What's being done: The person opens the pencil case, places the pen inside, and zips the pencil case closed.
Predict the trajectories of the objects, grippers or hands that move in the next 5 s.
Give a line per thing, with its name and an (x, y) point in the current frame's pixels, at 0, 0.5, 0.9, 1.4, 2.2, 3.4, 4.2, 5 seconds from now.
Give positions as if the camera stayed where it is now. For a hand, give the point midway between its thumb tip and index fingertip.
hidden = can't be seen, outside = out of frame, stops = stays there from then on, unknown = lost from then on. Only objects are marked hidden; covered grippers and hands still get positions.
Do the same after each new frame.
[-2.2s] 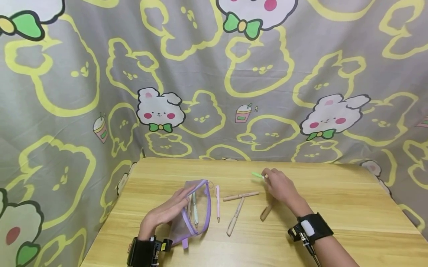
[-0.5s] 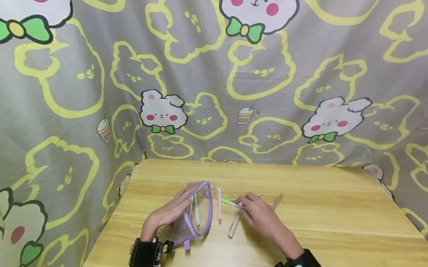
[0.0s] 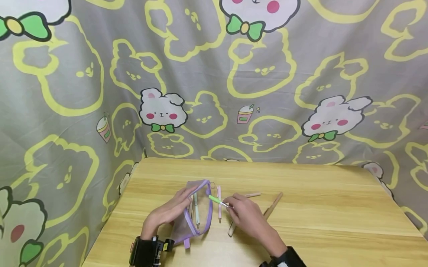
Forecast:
green and white pen: (223, 204) (210, 203) (203, 209) (197, 206) stops
brown pen: (273, 206) (273, 206) (273, 206) (273, 206) (273, 206) (272, 207) (264, 198) (239, 197)
right hand: (230, 207) (215, 204) (206, 203) (203, 204) (263, 204) (274, 212) (265, 201) (243, 199)

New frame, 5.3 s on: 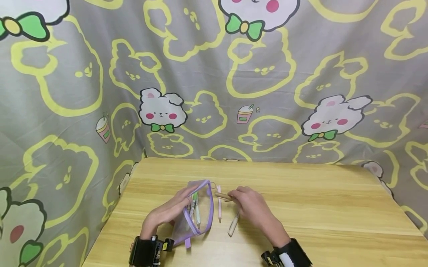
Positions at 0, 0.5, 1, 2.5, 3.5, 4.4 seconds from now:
brown pen: (230, 198) (216, 199) (202, 204) hidden hidden hidden
cream pen: (235, 220) (235, 220) (235, 220) (235, 217) (244, 219) (244, 202)
right hand: (235, 199) (220, 201) (204, 201) (241, 219) (246, 219) (247, 202)

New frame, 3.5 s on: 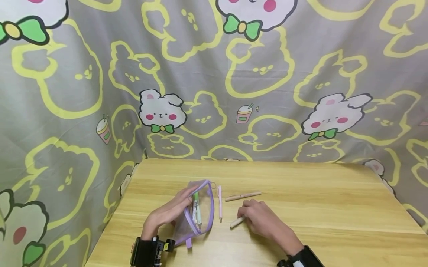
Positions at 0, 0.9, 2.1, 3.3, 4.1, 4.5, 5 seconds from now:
cream pen: (243, 218) (243, 202) (224, 199) (202, 209) hidden hidden hidden
right hand: (246, 219) (247, 202) (231, 202) (209, 202) (244, 199) (246, 198) (248, 197)

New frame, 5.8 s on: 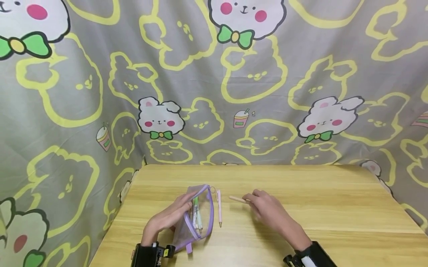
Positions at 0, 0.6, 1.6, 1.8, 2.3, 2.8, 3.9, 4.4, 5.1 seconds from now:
light tan pen: (245, 201) (238, 202) (209, 209) (204, 212) hidden hidden hidden hidden hidden
pink pen: (219, 208) (219, 208) (219, 208) (219, 208) (219, 208) (213, 206) (226, 201) (235, 205) (223, 204)
right hand: (251, 203) (242, 203) (213, 207) (207, 207) (214, 199) (223, 199) (234, 204) (240, 205) (229, 204)

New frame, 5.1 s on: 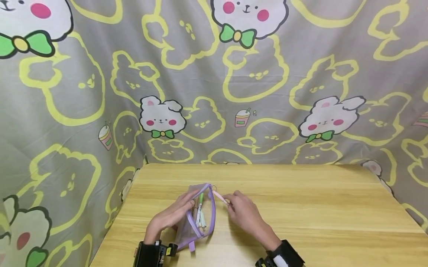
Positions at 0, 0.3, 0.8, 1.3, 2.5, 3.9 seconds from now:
pink pen: (227, 202) (217, 205) (199, 214) hidden hidden hidden
left hand: (200, 196) (200, 196) (201, 196) (202, 197) (210, 185) (217, 187)
right hand: (230, 203) (220, 206) (202, 209) (217, 197) (220, 190) (220, 201)

